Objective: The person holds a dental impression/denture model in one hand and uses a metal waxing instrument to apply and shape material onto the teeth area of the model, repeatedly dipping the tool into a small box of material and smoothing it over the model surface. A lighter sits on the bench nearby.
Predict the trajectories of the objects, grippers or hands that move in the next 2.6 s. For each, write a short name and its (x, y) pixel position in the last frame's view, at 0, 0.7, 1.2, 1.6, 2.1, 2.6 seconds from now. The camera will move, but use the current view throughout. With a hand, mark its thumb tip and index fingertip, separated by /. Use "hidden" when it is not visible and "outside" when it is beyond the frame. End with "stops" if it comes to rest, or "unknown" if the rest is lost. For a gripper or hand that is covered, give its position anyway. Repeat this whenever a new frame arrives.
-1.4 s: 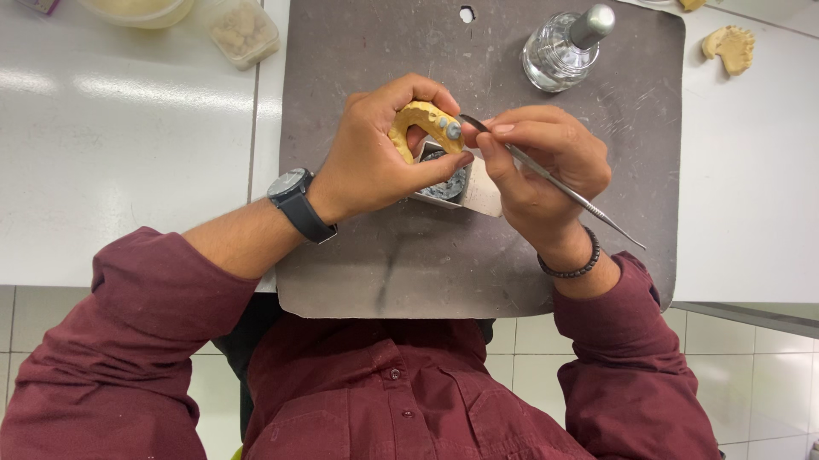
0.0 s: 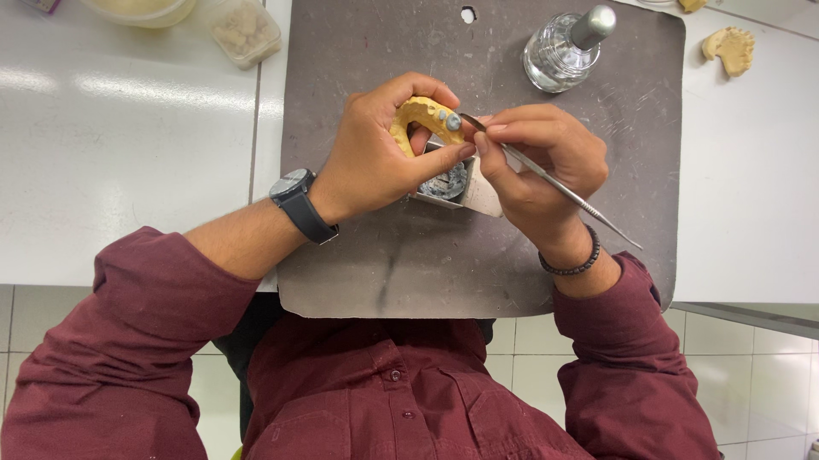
yellow dental model with blue-gray wax: (421, 116) (423, 120) (429, 127) (428, 106) (444, 113) (449, 113)
metal waxing instrument: (552, 179) (557, 168) (553, 168) (561, 158) (533, 162) (542, 154)
left hand: (469, 149)/(453, 108) (462, 154)/(452, 115) (457, 141)/(454, 106) (428, 109)/(445, 63) (448, 138)/(429, 75) (443, 134)/(423, 100)
right hand: (480, 133)/(498, 128) (481, 130)/(497, 125) (482, 130)/(497, 123) (521, 109)/(513, 104) (456, 138)/(474, 111) (468, 128)/(483, 97)

